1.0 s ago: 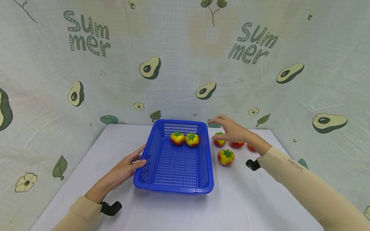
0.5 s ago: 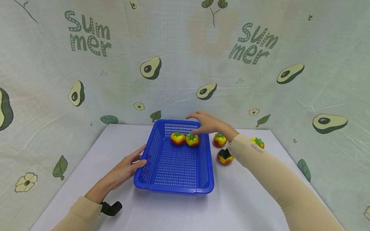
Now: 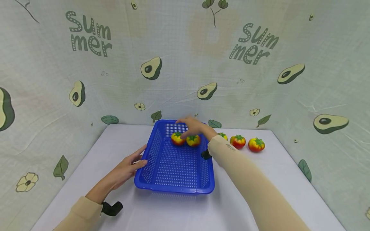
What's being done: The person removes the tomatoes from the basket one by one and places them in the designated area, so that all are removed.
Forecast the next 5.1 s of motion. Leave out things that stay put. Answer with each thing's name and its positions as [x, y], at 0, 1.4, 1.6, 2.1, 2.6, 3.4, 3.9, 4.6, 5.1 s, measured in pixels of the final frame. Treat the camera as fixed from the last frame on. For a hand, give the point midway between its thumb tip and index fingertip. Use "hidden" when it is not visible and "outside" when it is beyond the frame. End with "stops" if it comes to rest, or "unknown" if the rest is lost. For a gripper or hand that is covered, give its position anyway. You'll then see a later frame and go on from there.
red and yellow tomato: [178, 139] [170, 140] [170, 139] [185, 128] [219, 131] [249, 148] [249, 157] stops
right hand: [178, 131] [168, 141] [168, 140] [183, 129] [218, 132] [250, 150] [249, 158] [249, 158] [242, 141]

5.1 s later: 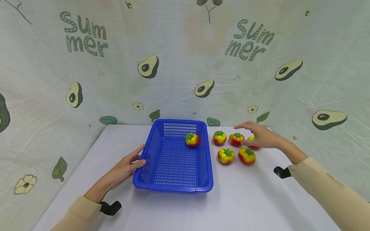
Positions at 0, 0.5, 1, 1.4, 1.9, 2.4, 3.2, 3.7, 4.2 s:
red and yellow tomato: [192, 139] [192, 139] [192, 139] [192, 139] [189, 139] [187, 141] [216, 126] [249, 132] [267, 143]
right hand: [240, 137] [208, 128] [192, 131] [186, 135] [185, 140] [185, 144] [215, 128] [248, 134] [264, 146]

